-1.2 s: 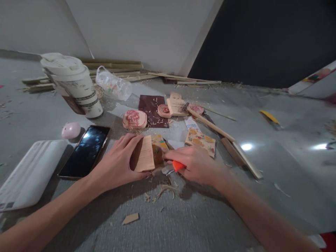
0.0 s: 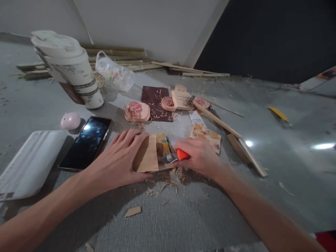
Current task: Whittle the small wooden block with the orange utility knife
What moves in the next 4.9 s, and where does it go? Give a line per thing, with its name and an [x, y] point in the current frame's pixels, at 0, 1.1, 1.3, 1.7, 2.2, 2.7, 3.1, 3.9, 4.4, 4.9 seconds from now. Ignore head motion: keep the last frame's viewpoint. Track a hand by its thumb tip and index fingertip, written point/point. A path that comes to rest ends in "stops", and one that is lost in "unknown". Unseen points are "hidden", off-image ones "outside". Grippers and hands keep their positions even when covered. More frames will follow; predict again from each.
small plain wooden block: [148, 154] [147, 154] [154, 169] [149, 158] [152, 165] [151, 163] [162, 192] [148, 159] [149, 159] [155, 169]
orange utility knife: [181, 155] [174, 160] [192, 137] [180, 159] [185, 150] [184, 151] [221, 117] [179, 162] [184, 154] [187, 149]
left hand: [150, 174]/[149, 138] [151, 174]/[147, 142] [152, 190]/[153, 151] [151, 177]/[149, 143] [150, 183]/[153, 143] [152, 182]/[153, 141] [148, 200]/[163, 158] [146, 176]/[149, 139] [148, 176]/[150, 138] [153, 186]/[156, 144]
right hand: [169, 165]/[179, 157] [168, 162]/[178, 160] [182, 141]/[189, 142] [172, 167]/[182, 162] [175, 156]/[183, 152] [176, 158]/[183, 153] [206, 120]/[206, 126] [171, 168]/[179, 161] [178, 162]/[183, 158] [177, 158]/[185, 154]

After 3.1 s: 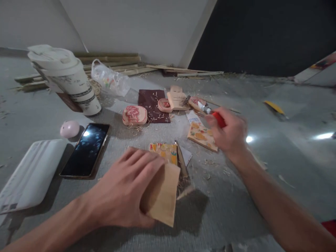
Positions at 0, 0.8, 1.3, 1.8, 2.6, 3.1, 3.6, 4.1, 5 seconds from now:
small plain wooden block: [162, 193] [147, 160] [148, 161] [154, 170] [149, 164] [146, 156] [145, 155] [152, 165] [164, 193]
orange utility knife: [216, 116] [178, 162] [182, 154] [184, 149] [182, 147] [187, 145] [176, 165] [198, 131] [198, 129]
left hand: [149, 201]/[161, 159] [146, 178]/[147, 141] [148, 177]/[148, 140] [153, 187]/[154, 146] [149, 182]/[150, 141] [147, 173]/[145, 137] [149, 173]/[144, 138] [149, 183]/[151, 145] [153, 207]/[162, 164]
right hand: [202, 120]/[203, 126] [170, 168]/[178, 162] [176, 162]/[181, 157] [175, 158]/[184, 154] [171, 155]/[181, 152] [180, 150]/[185, 148] [166, 174]/[179, 168] [190, 134]/[196, 137] [188, 136]/[196, 138]

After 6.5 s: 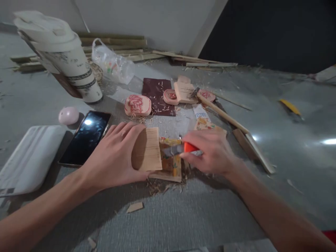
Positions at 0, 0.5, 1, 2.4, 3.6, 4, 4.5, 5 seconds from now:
small plain wooden block: [149, 150] [159, 186] [151, 154] [154, 159] [175, 211] [151, 149] [147, 149] [147, 148]
orange utility knife: [187, 148] [192, 135] [183, 157] [185, 157] [198, 125] [194, 137] [192, 141] [186, 159]
left hand: [146, 166]/[145, 131] [152, 203]/[164, 161] [147, 170]/[148, 137] [154, 180]/[153, 143] [163, 230]/[177, 180] [153, 168]/[148, 130] [154, 172]/[149, 128] [155, 171]/[150, 129]
right hand: [179, 152]/[188, 150] [187, 138]/[193, 141] [174, 166]/[186, 161] [176, 164]/[186, 158] [189, 133]/[194, 133] [185, 142]/[189, 139] [184, 147]/[187, 141] [179, 172]/[183, 160]

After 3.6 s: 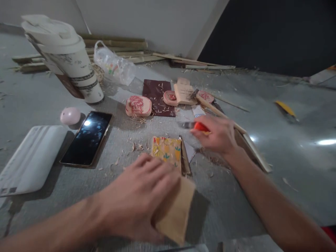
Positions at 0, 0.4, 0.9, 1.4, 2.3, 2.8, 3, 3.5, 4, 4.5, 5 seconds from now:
small plain wooden block: [175, 208] [152, 148] [148, 148] [149, 147] [148, 149] [151, 154] [150, 152] [159, 167] [149, 146] [151, 150] [150, 151]
orange utility knife: [198, 126] [194, 137] [192, 141] [186, 158] [184, 162] [185, 161] [184, 160] [196, 136] [186, 157] [181, 161] [180, 164]
left hand: [164, 227]/[178, 179] [154, 167]/[149, 130] [155, 171]/[151, 128] [156, 170]/[151, 129] [153, 169]/[151, 129] [153, 174]/[152, 131] [151, 171]/[151, 131] [154, 180]/[158, 138] [152, 163]/[148, 125] [150, 168]/[150, 127] [150, 170]/[152, 130]
right hand: [189, 133]/[194, 134] [185, 142]/[189, 139] [184, 147]/[187, 141] [180, 170]/[183, 159] [176, 174]/[184, 165] [178, 175]/[185, 164] [178, 174]/[185, 162] [185, 143]/[193, 143] [179, 169]/[185, 159] [173, 174]/[183, 163] [170, 176]/[184, 167]

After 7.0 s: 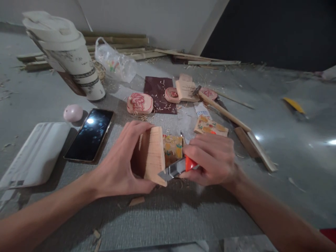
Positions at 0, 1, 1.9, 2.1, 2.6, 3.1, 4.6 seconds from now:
small plain wooden block: [153, 155] [151, 148] [156, 154] [154, 150] [154, 151] [156, 154] [153, 156]
orange utility knife: [188, 164] [184, 159] [204, 137] [191, 153] [184, 157] [196, 141] [190, 153]
right hand: [176, 182]/[183, 162] [176, 170]/[188, 162] [196, 141]/[200, 139] [180, 162]/[189, 156] [174, 168]/[185, 161] [188, 147]/[195, 145] [182, 162]/[190, 156]

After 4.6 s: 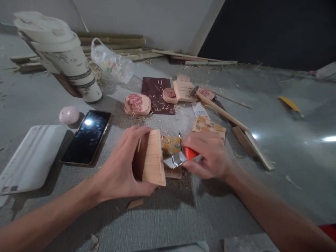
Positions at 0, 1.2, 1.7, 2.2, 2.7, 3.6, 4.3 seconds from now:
small plain wooden block: [151, 158] [151, 153] [154, 160] [152, 156] [150, 152] [151, 157] [148, 150]
orange utility knife: [188, 154] [186, 154] [185, 160] [198, 138] [184, 160] [184, 167] [184, 161]
left hand: [153, 176]/[154, 133] [148, 169]/[152, 131] [151, 177]/[157, 136] [152, 173]/[156, 133] [152, 171]/[155, 129] [153, 179]/[158, 134] [152, 168]/[149, 127]
right hand: [180, 164]/[188, 157] [176, 163]/[186, 156] [177, 175]/[186, 161] [189, 143]/[196, 143] [175, 171]/[187, 163] [179, 182]/[187, 168] [176, 173]/[190, 165]

